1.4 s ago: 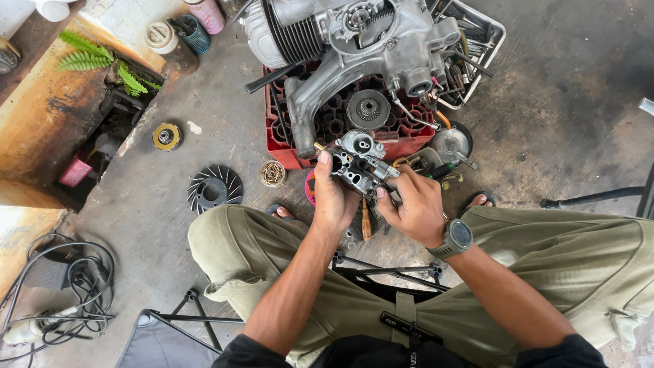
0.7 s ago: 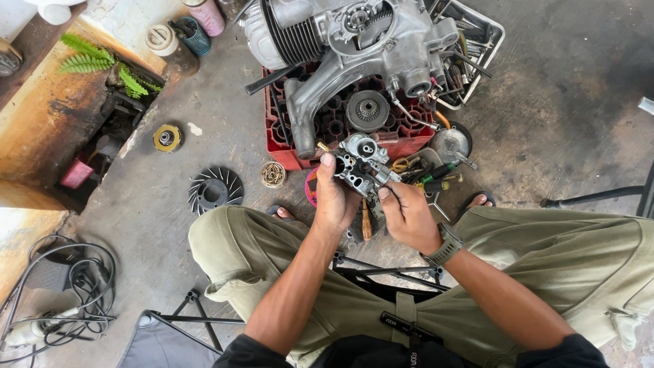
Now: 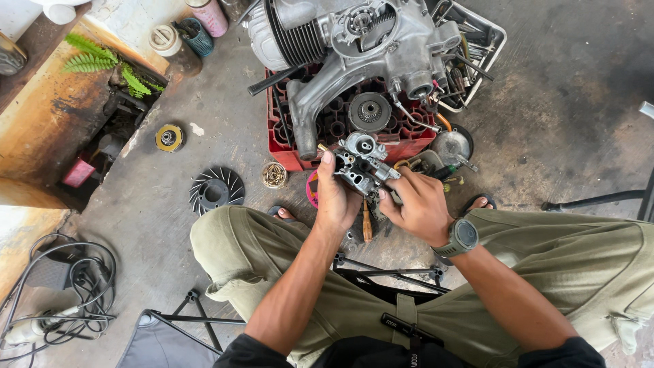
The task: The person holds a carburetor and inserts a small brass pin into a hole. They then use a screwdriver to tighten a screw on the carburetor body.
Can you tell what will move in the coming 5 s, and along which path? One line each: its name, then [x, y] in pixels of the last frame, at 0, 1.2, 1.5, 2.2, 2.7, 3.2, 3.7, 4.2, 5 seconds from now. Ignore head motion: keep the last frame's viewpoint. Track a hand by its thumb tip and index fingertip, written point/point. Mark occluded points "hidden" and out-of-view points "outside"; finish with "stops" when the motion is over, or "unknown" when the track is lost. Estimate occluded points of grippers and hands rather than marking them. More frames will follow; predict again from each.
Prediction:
gray metal carburetor: [361, 164] [355, 160] [356, 164] [375, 174] [379, 177] [378, 178] [380, 189] [384, 193] [376, 182]
small brass pin: [323, 148] [314, 145] [313, 145] [348, 164] [353, 164] [357, 164] [356, 181] [358, 191] [343, 152]
left hand: [328, 147]/[356, 141] [326, 147]/[343, 134] [330, 151]/[347, 123] [394, 196]/[373, 144] [399, 198]/[375, 146] [399, 201]/[377, 148] [402, 222]/[362, 154] [405, 225]/[377, 171] [351, 167]/[362, 153]
right hand: [382, 192]/[388, 189] [380, 181]/[378, 187] [384, 183]/[383, 186] [411, 177]/[404, 165] [410, 183]/[408, 182] [408, 186]/[406, 180] [410, 203]/[413, 193] [414, 207]/[416, 199] [405, 185]/[395, 164]

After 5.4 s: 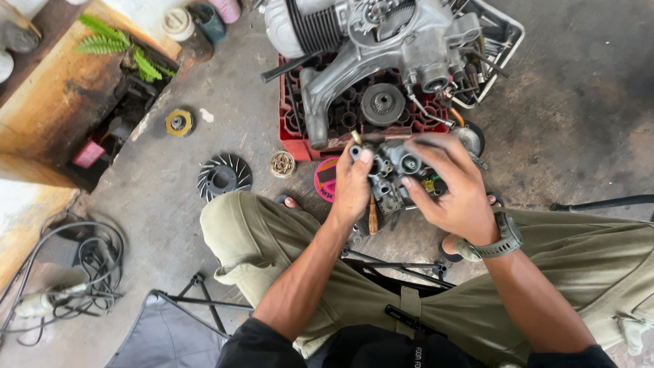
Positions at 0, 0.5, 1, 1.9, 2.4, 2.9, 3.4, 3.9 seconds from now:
gray metal carburetor: [388, 171] [373, 152] [308, 141] [237, 162] [227, 167] [204, 182] [207, 185] [221, 186]
small brass pin: [356, 137] [341, 125] [272, 125] hidden hidden hidden hidden hidden
left hand: [372, 151]/[379, 135] [359, 127]/[356, 123] [278, 119]/[286, 125] [200, 145]/[225, 139] [184, 157]/[204, 150] [169, 187]/[188, 173] [174, 190]/[186, 178] [189, 190]/[198, 180]
right hand: [408, 172]/[405, 143] [389, 151]/[385, 125] [350, 149]/[345, 144] [342, 183]/[341, 167] [331, 181]/[328, 170] [291, 179]/[290, 172] [295, 173]/[292, 164] [295, 170]/[295, 164]

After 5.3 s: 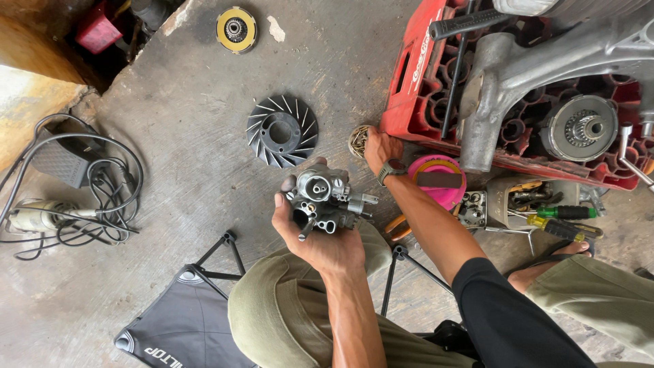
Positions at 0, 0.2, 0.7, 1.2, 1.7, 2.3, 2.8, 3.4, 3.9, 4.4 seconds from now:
gray metal carburetor: [325, 201] [326, 201] [330, 200] [334, 205] [421, 239] [617, 328] outside outside outside outside
small brass pin: hidden hidden hidden hidden hidden [604, 268] outside outside outside outside
small brass pin: hidden hidden hidden [429, 206] outside outside outside outside outside outside
left hand: [277, 197]/[292, 181] [278, 195]/[292, 178] [283, 195]/[296, 179] [287, 199]/[311, 184] [391, 214]/[397, 195] [631, 291]/[616, 257] outside outside outside outside
right hand: [370, 139]/[373, 137] [354, 149]/[358, 149] [358, 149]/[358, 148] [434, 206]/[426, 196] outside outside outside outside outside outside

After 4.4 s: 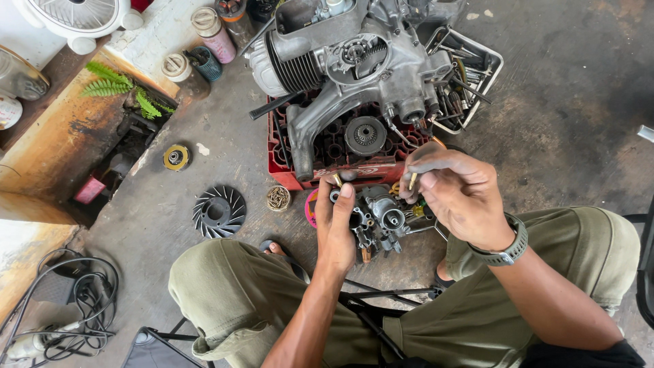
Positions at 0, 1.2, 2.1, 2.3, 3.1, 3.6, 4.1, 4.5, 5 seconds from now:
gray metal carburetor: [375, 221] [373, 216] [360, 199] [379, 210] [406, 210] [392, 211] [390, 205] [400, 208] [399, 207]
small brass pin: [337, 180] [339, 177] [319, 161] [345, 170] [372, 178] [357, 181] [353, 176] [366, 180] [362, 180]
small brass pin: [413, 181] [374, 215] [361, 194] [382, 205] [390, 207] [393, 207] [390, 200] [403, 209] [404, 208]
yellow and black screwdriver: hidden hidden hidden hidden hidden [432, 207] [434, 154] [478, 154] [386, 179]
left hand: [349, 186]/[356, 174] [341, 181]/[356, 172] [325, 169]/[336, 172] [349, 175]/[359, 177] [380, 183]/[384, 180] [363, 182]/[367, 184] [355, 177]/[365, 179] [373, 187]/[376, 184] [377, 180]/[379, 178]
right hand: [426, 179]/[413, 168] [384, 213]/[376, 213] [405, 199]/[397, 189] [396, 209]/[388, 203] [449, 172]/[454, 167] [436, 220]/[436, 204] [446, 169]/[461, 149] [632, 179]/[569, 130] [529, 210]/[527, 175]

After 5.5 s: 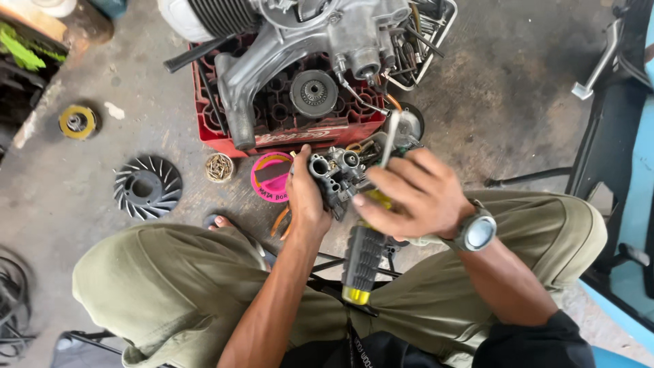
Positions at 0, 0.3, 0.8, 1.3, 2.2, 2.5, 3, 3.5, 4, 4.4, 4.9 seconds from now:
gray metal carburetor: [336, 176] [332, 178] [331, 179] [336, 183] [346, 194] [354, 195] [354, 195] [356, 199] stops
small brass pin: [293, 154] [296, 153] [291, 151] [300, 151] [319, 156] [330, 156] [330, 156] [336, 157] stops
yellow and black screwdriver: [368, 240] [361, 246] [410, 190] [453, 141] [408, 144] [398, 149] [399, 143] [407, 148] [415, 155] [405, 152] [419, 141]
left hand: [309, 142]/[320, 155] [315, 142]/[330, 153] [308, 141]/[324, 148] [316, 142]/[332, 151] [337, 150]/[350, 161] [348, 145]/[361, 163] [344, 147]/[355, 165] [350, 150]/[363, 172] [354, 145]/[364, 170] [353, 151]/[365, 172] [352, 153]/[362, 173]
right hand: [363, 195]/[355, 210] [353, 210]/[349, 213] [382, 216]/[380, 173] [432, 164]/[403, 136] [387, 167]/[383, 153] [388, 168]/[378, 165] [389, 165]/[384, 164] [386, 169]/[385, 170] [389, 167]/[388, 169] [389, 169]/[384, 169] [389, 172]/[395, 152]

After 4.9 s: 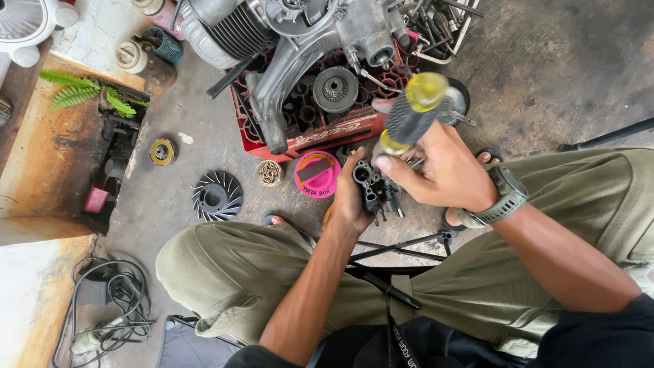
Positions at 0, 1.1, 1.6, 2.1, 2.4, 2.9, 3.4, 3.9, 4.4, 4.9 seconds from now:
gray metal carburetor: [378, 189] [379, 188] [379, 187] [381, 186] [381, 186] [381, 187] [386, 191] [377, 186] [386, 194] [358, 168]
small brass pin: [354, 152] [354, 150] [352, 149] [355, 149] [355, 149] [356, 151] [362, 151] [351, 149] [361, 155] [314, 143]
yellow and black screwdriver: [408, 121] [400, 141] [436, 125] [423, 135] [417, 139] [422, 150] [421, 143] [428, 148] [416, 136] [437, 156]
left hand: [367, 142]/[382, 160] [367, 143]/[384, 156] [367, 141]/[385, 155] [369, 138]/[387, 154] [369, 140]/[387, 155] [369, 146]/[384, 161] [377, 147]/[388, 164] [366, 143]/[381, 160] [375, 153]/[385, 167] [327, 140]/[344, 135]
right hand: [383, 156]/[385, 135] [381, 162]/[378, 133] [414, 153]/[395, 128] [410, 162]/[394, 141] [419, 163]/[399, 150] [393, 177]/[396, 146] [407, 173]/[397, 144] [402, 173]/[388, 143] [400, 169]/[393, 129] [408, 172]/[412, 140]

